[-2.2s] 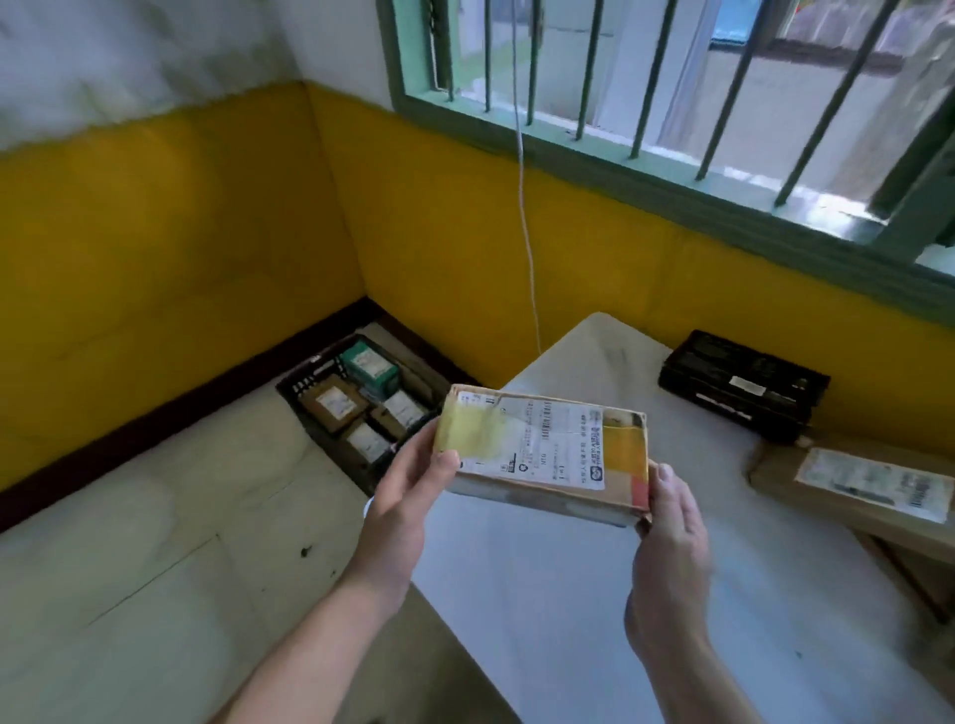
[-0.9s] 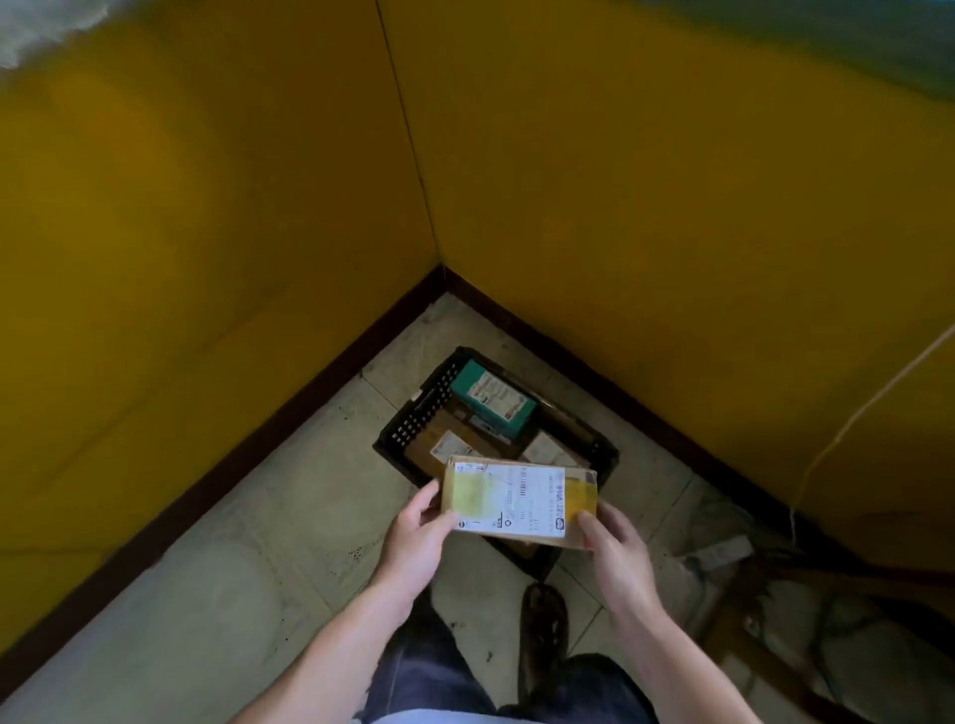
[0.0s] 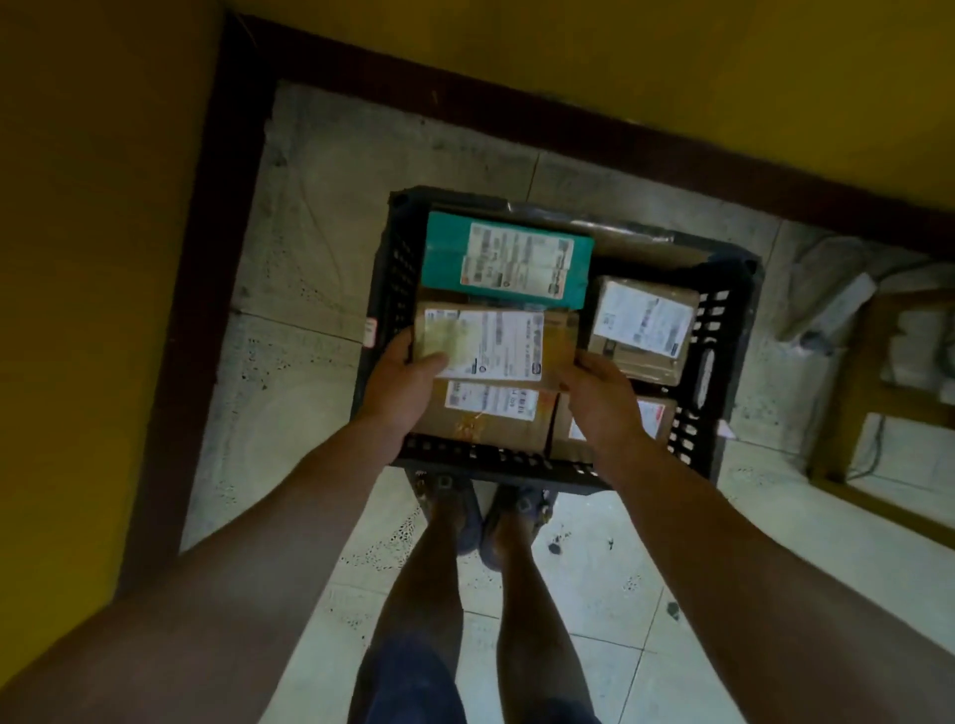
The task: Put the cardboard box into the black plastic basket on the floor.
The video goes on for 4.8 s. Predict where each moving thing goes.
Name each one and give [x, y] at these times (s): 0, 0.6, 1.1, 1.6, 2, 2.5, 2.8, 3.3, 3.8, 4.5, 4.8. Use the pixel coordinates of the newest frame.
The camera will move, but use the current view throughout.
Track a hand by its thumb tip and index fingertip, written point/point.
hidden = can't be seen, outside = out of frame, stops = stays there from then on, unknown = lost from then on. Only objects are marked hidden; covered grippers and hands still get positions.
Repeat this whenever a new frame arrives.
cardboard box with yellow tape: [495, 346] [488, 328] stops
left hand: [442, 359]/[442, 332] [433, 350]/[430, 315] [464, 376]/[460, 338] unknown
right hand: [550, 362]/[547, 361] [537, 357]/[534, 351] [685, 439]/[678, 424] unknown

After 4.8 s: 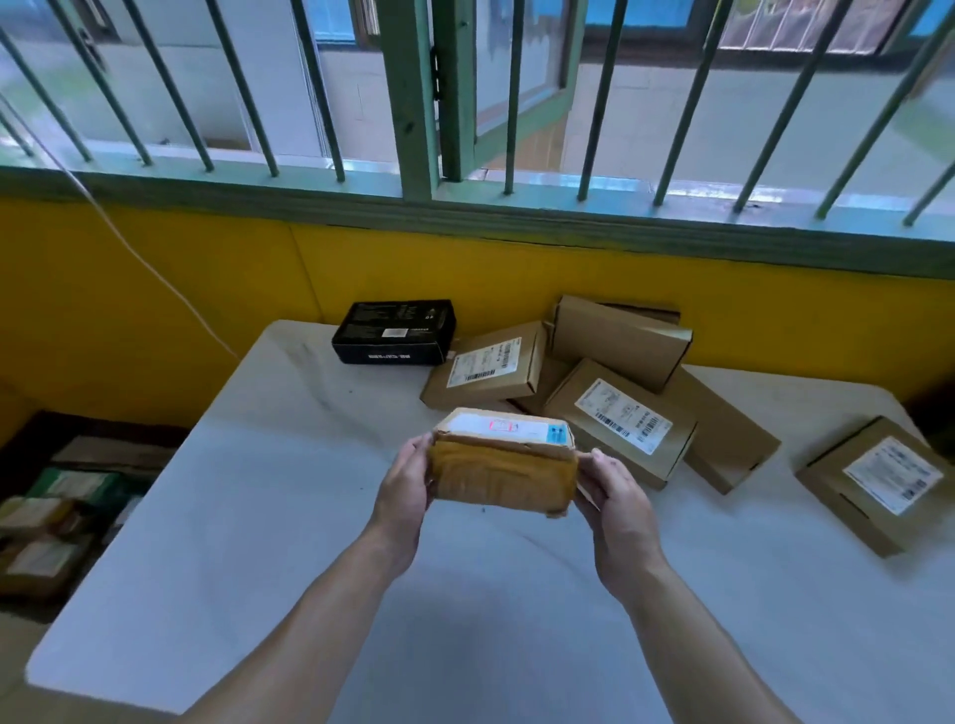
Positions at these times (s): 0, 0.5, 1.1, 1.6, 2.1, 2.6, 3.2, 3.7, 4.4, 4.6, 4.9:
square cardboard box with blue-striped label: [503, 461] [477, 423] [452, 398] [262, 496] outside outside [63, 509] [154, 509] [134, 493] stops
left hand: [426, 431]/[452, 432] [381, 440]/[405, 397] [332, 436]/[346, 379] [110, 561]/[150, 515] outside outside outside [89, 500]/[97, 496] [65, 483]/[73, 474] [32, 457]/[40, 449] outside
right hand: [594, 454]/[567, 460] [550, 448]/[540, 420] [547, 420]/[533, 386] [334, 478]/[311, 461] outside outside [33, 489]/[50, 475] [124, 506]/[128, 495] [93, 484]/[93, 478] [71, 452]/[94, 446] [2, 425]/[38, 418]

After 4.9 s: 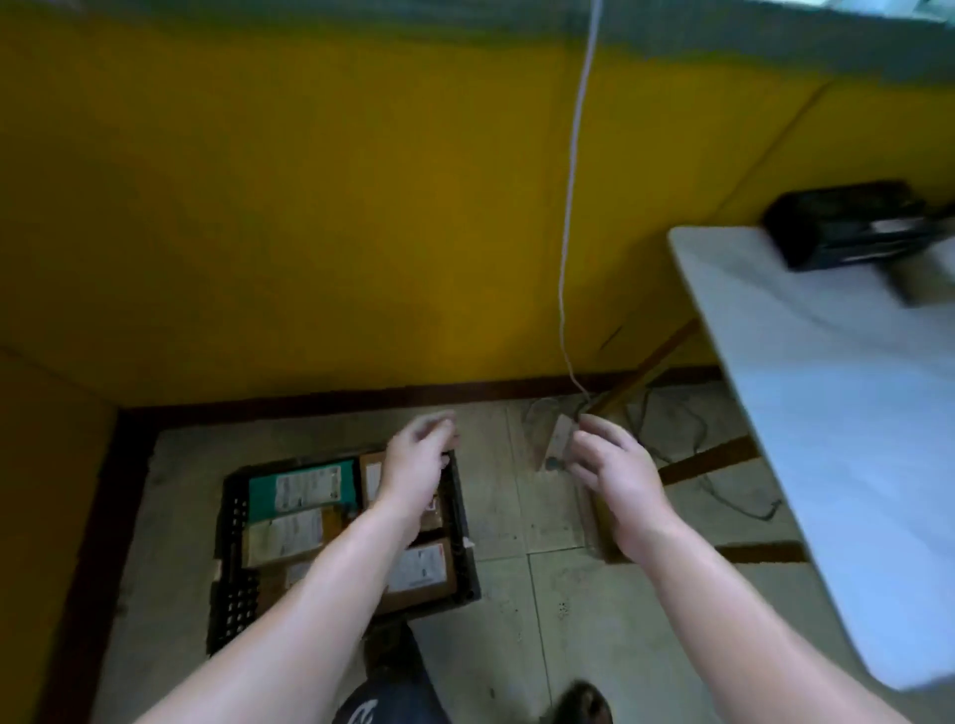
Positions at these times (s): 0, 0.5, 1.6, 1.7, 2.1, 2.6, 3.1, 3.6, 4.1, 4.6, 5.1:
black cardboard box: [848, 224] [848, 224] [848, 224] [848, 224] [848, 224] [861, 226] [919, 252] outside outside outside outside
left hand: [446, 420]/[460, 415] outside outside outside [944, 247]/[911, 235] [865, 235]/[836, 234] [910, 287]/[876, 256] outside outside outside outside
right hand: [576, 432]/[577, 411] outside outside outside outside outside/[943, 217] outside outside outside outside outside

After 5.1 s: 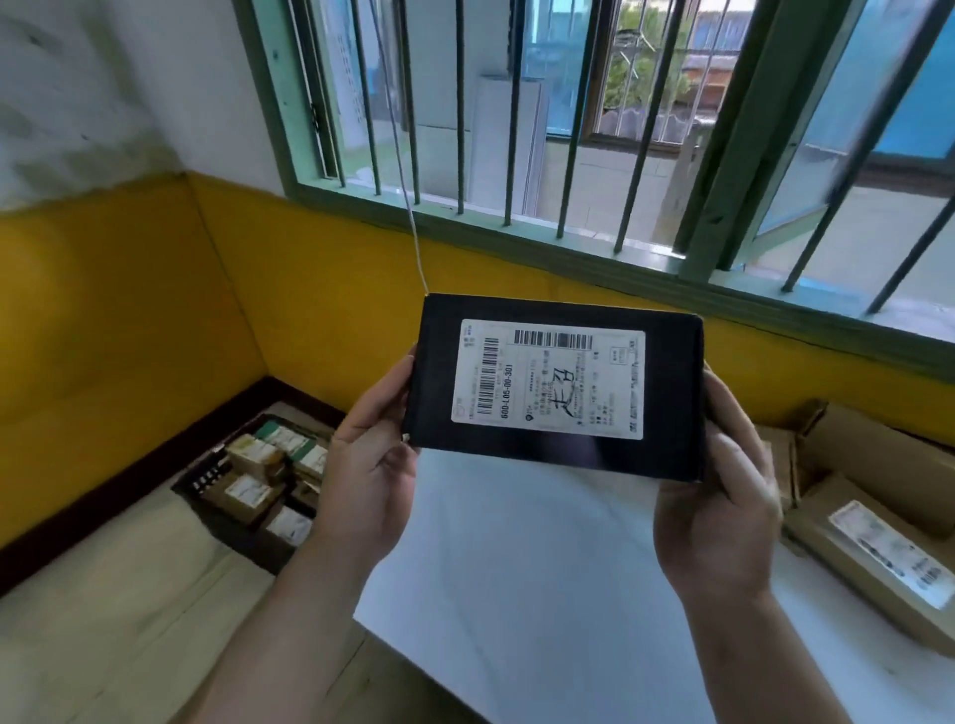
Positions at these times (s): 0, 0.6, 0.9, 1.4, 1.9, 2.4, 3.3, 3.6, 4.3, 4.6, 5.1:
black cardboard box: [555, 385] [203, 409] [145, 416] [187, 415] [208, 455] [228, 484] stops
left hand: [410, 411]/[420, 350] [70, 472]/[83, 413] [22, 432]/[32, 408] [115, 418]/[117, 404] [159, 437]/[169, 433] [194, 460]/[207, 460] [204, 435]/[214, 436] [216, 414]/[227, 414] [348, 514]/[360, 519] [526, 562]/[546, 566] [727, 564]/[745, 569]
right hand: [698, 428]/[691, 369] [250, 385]/[254, 365] [200, 395]/[193, 376] [217, 396]/[223, 381] [222, 437]/[238, 432] [233, 476]/[239, 477] [228, 453]/[242, 457] [232, 446]/[247, 444] [340, 581]/[356, 572] [573, 650]/[592, 642] [834, 667]/[830, 653]

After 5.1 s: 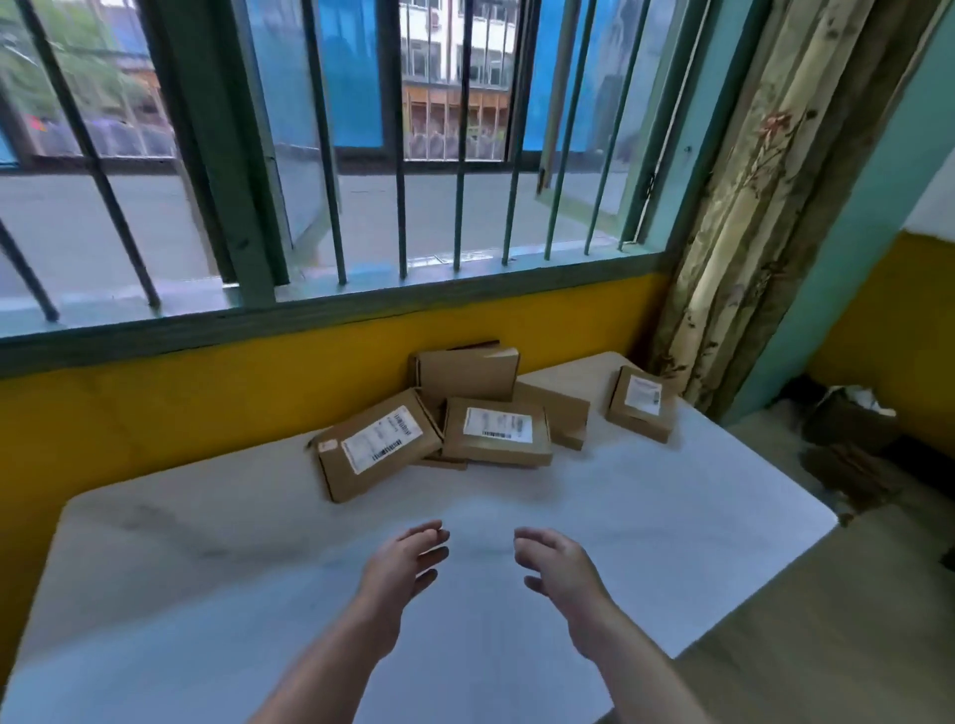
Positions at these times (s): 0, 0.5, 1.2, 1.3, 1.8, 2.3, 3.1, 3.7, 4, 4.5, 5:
flat cardboard box with small red-edged sticker: [376, 443] [376, 443] [375, 446] [378, 447] [368, 439] [391, 395] [446, 365] outside outside outside outside
left hand: [432, 533]/[444, 524] [383, 491]/[380, 486] [336, 467]/[337, 463] [332, 473]/[331, 467] [323, 486]/[301, 470] [344, 440]/[308, 407] [378, 454]/[302, 410] outside unknown
right hand: [518, 540]/[512, 531] [465, 460]/[459, 452] [414, 434]/[422, 418] [418, 441]/[422, 423] [426, 419]/[428, 419] [458, 385]/[446, 390] [522, 364]/[512, 352] [132, 715]/outside outside outside outside

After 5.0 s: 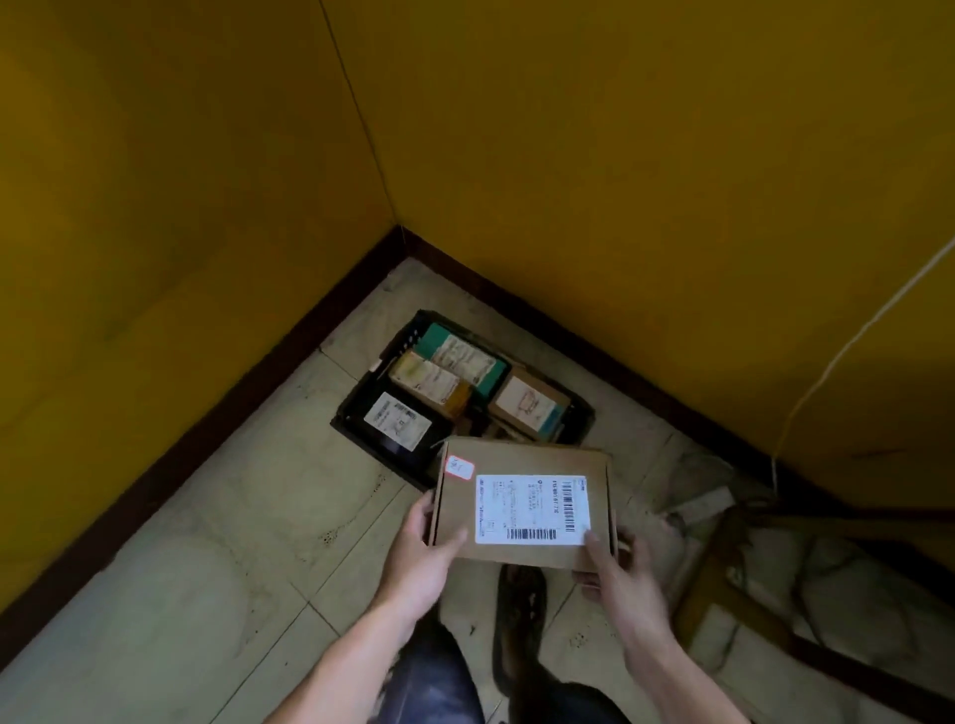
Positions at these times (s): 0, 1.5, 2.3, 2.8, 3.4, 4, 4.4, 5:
flat cardboard box with small red-edged sticker: [524, 503] [485, 461] [526, 532] hidden hidden hidden hidden hidden
left hand: [464, 531]/[440, 490] [457, 474]/[466, 459] [804, 475]/[824, 482] unknown
right hand: [587, 527]/[607, 519] [501, 503]/[505, 495] [933, 648]/[937, 620] unknown

